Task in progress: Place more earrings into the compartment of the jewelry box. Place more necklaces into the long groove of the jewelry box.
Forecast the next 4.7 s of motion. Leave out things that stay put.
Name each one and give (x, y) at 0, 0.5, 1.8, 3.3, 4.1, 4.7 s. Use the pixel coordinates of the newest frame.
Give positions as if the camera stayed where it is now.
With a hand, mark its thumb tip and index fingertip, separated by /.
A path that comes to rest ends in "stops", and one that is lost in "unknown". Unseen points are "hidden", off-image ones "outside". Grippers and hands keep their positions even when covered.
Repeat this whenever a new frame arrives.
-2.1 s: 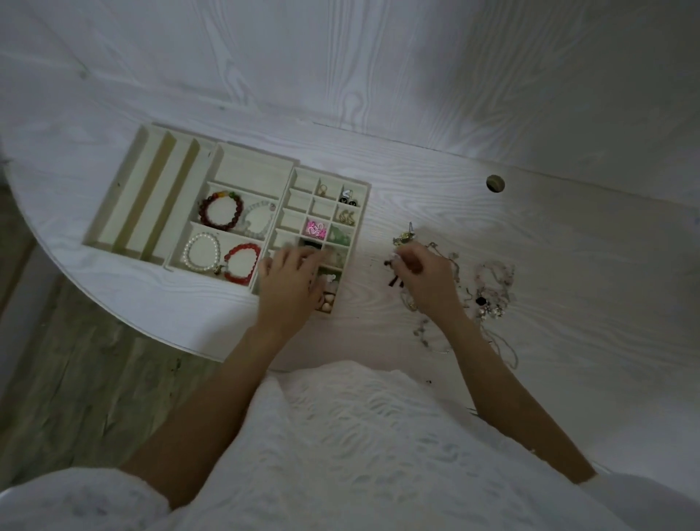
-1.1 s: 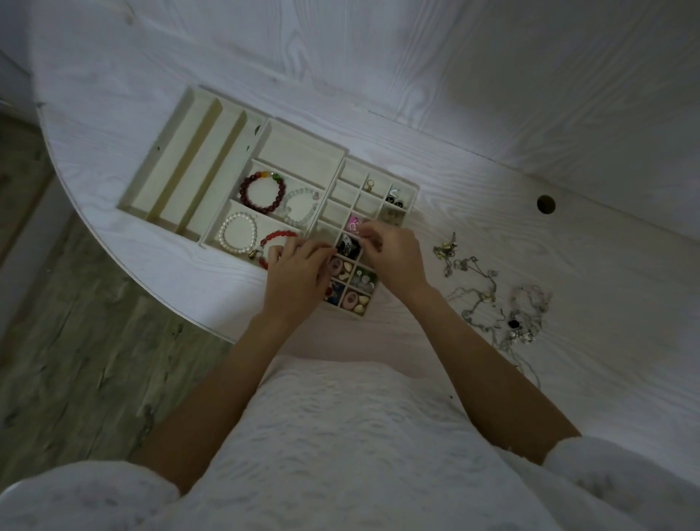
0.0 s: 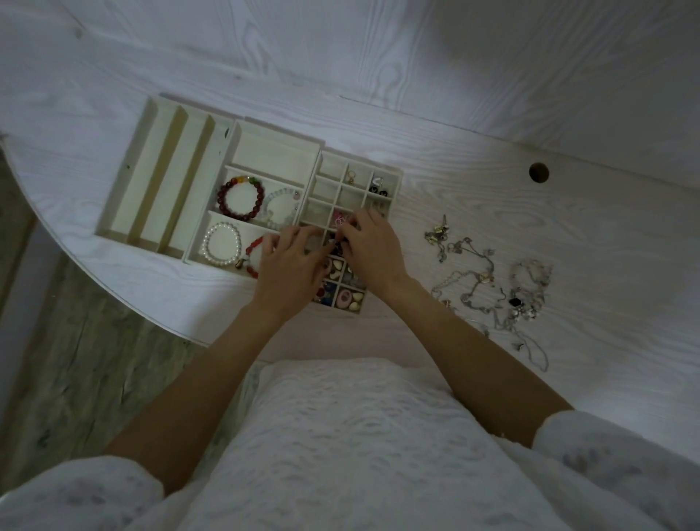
silver necklace with large pendant: (441, 242) (441, 242) hidden (517, 230) (394, 240) (181, 196)
left hand: (322, 261)/(327, 246) (323, 258)/(324, 250) (326, 262)/(330, 244) (453, 252)/(467, 260) (306, 261)/(311, 255) (144, 262)/(138, 256)
right hand: (351, 245)/(348, 241) (345, 248)/(351, 240) (403, 238)/(396, 230) (590, 200)/(586, 196) (464, 227)/(467, 223) (225, 126)/(224, 122)

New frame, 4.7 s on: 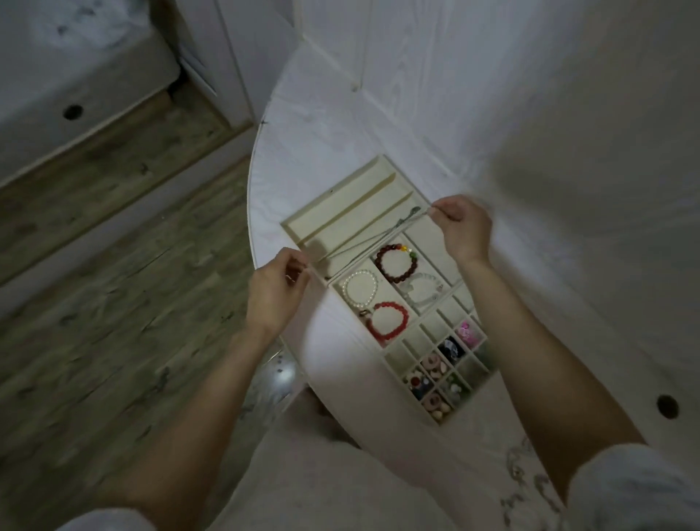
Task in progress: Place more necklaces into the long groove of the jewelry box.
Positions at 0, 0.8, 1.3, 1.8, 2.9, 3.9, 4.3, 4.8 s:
thin silver necklace: (554, 447) (554, 447) hidden hidden hidden (569, 445) (567, 451) (572, 443)
left hand: (307, 270)/(306, 263) (335, 259)/(335, 252) (326, 266)/(331, 262) (326, 270)/(320, 269) (467, 397)/(471, 369) (528, 417)/(524, 390) (565, 428)/(571, 417) (600, 432)/(608, 435)
right hand: (429, 211)/(433, 208) (412, 199)/(418, 198) (424, 206)/(415, 202) (422, 210)/(415, 203) (555, 418)/(555, 407) (598, 453)/(594, 453) (607, 468)/(610, 470) (570, 448)/(570, 444)

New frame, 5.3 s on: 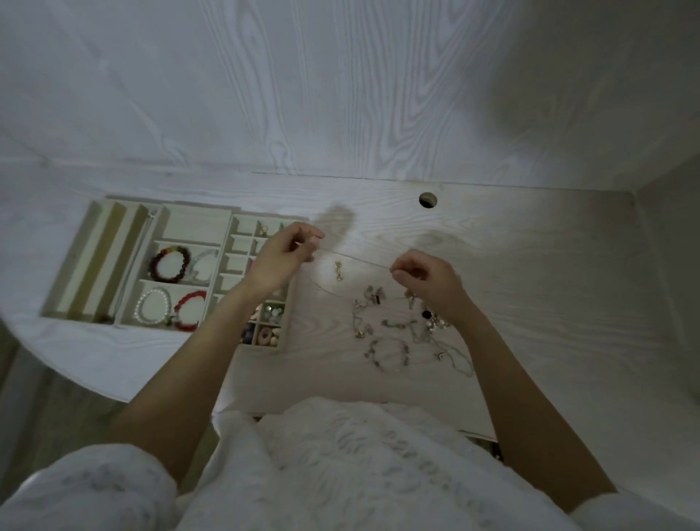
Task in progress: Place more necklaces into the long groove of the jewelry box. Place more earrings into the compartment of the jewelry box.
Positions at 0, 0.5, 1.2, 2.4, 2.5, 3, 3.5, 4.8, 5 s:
thin silver necklace: (355, 259) (317, 293) (233, 278) (100, 260) (107, 260) stops
left hand: (315, 240)/(322, 235) (258, 291)/(264, 301) (175, 309)/(178, 308) (55, 323)/(60, 329) (62, 322)/(63, 326) (71, 318)/(81, 320) (69, 313)/(80, 325) (73, 323)/(69, 318) (83, 287)/(89, 292)
right hand: (393, 272)/(393, 273) (371, 303)/(367, 302) (282, 256)/(274, 251) (126, 209)/(121, 211) (128, 207)/(125, 207) (128, 209)/(127, 215) (130, 210)/(130, 213) (124, 204)/(128, 210) (118, 198)/(120, 202)

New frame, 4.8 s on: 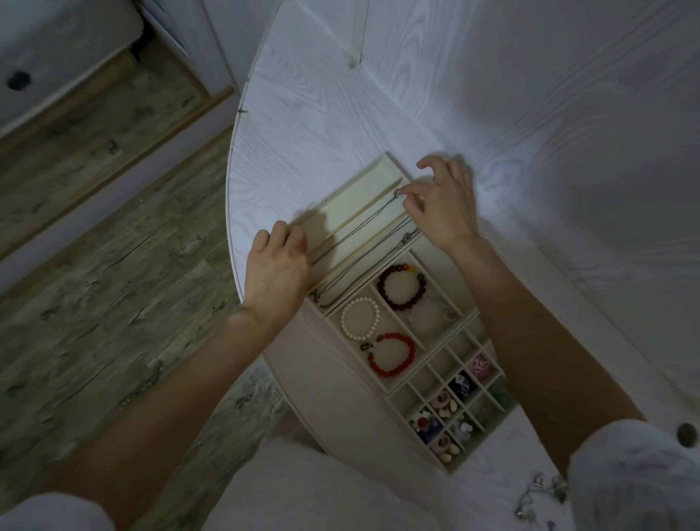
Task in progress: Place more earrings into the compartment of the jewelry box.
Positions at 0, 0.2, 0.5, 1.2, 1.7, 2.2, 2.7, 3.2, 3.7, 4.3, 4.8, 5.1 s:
small gold earring: hidden hidden hidden (570, 462) (566, 455) (552, 436) (512, 344) (496, 358) (498, 350) (492, 345) stops
left hand: (286, 271)/(288, 268) (340, 275)/(335, 274) (449, 403)/(445, 381) (454, 456)/(484, 429) (454, 450)/(485, 428) (423, 405)/(426, 383) (399, 388)/(402, 372) (396, 387)/(397, 374) stops
right hand: (413, 192)/(405, 194) (436, 205)/(424, 201) (533, 397)/(524, 383) (557, 449)/(565, 435) (559, 452)/(556, 433) (553, 431)/(542, 427) (517, 341)/(512, 335) (528, 351)/(521, 346) (496, 354)/(495, 345) (500, 353)/(501, 340) (504, 344)/(505, 347) (500, 354)/(502, 348)

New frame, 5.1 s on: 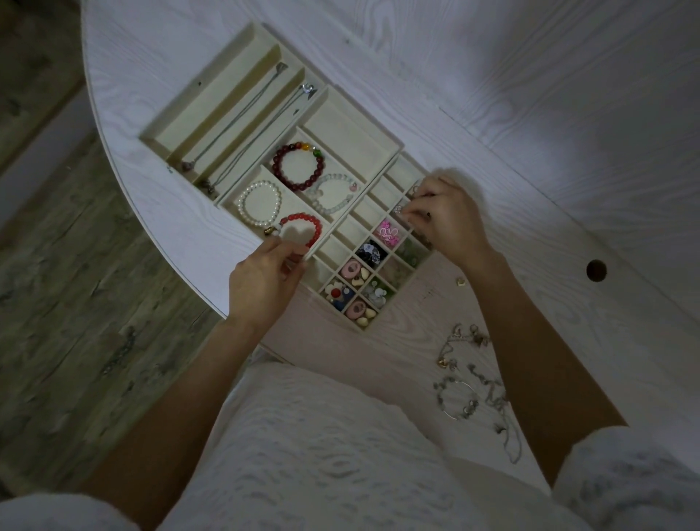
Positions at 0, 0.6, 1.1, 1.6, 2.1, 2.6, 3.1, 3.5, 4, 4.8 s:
small gold earring: (460, 281) hidden hidden hidden hidden hidden hidden (456, 279) (462, 276) (406, 210)
right hand: (406, 218)/(407, 212) (411, 205)/(408, 203) (398, 206)/(408, 214) (409, 205)/(408, 204) (403, 206)/(409, 202) (458, 248)/(461, 242) (452, 282)/(457, 283) (463, 283)/(457, 277) (464, 279)/(459, 275) (413, 215)/(407, 201)

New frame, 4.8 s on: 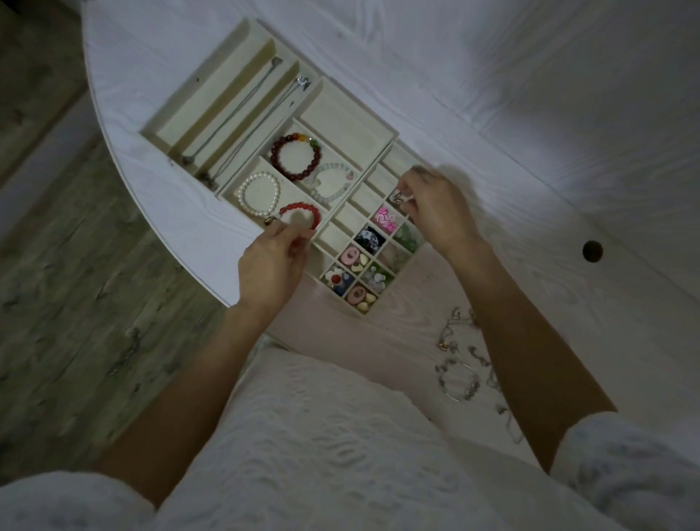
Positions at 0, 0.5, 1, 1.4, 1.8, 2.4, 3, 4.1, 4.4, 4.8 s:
small silver earring: (494, 303) (494, 303) (494, 303) (494, 303) (494, 303) (494, 303) (462, 291) (393, 159) stops
right hand: (410, 201)/(403, 188) (399, 197)/(400, 194) (411, 196)/(406, 199) (425, 191)/(421, 192) (416, 187)/(415, 193) (489, 318)/(505, 309) (467, 297)/(468, 291) (399, 153)/(396, 149) (397, 158)/(397, 154) (390, 160)/(390, 154)

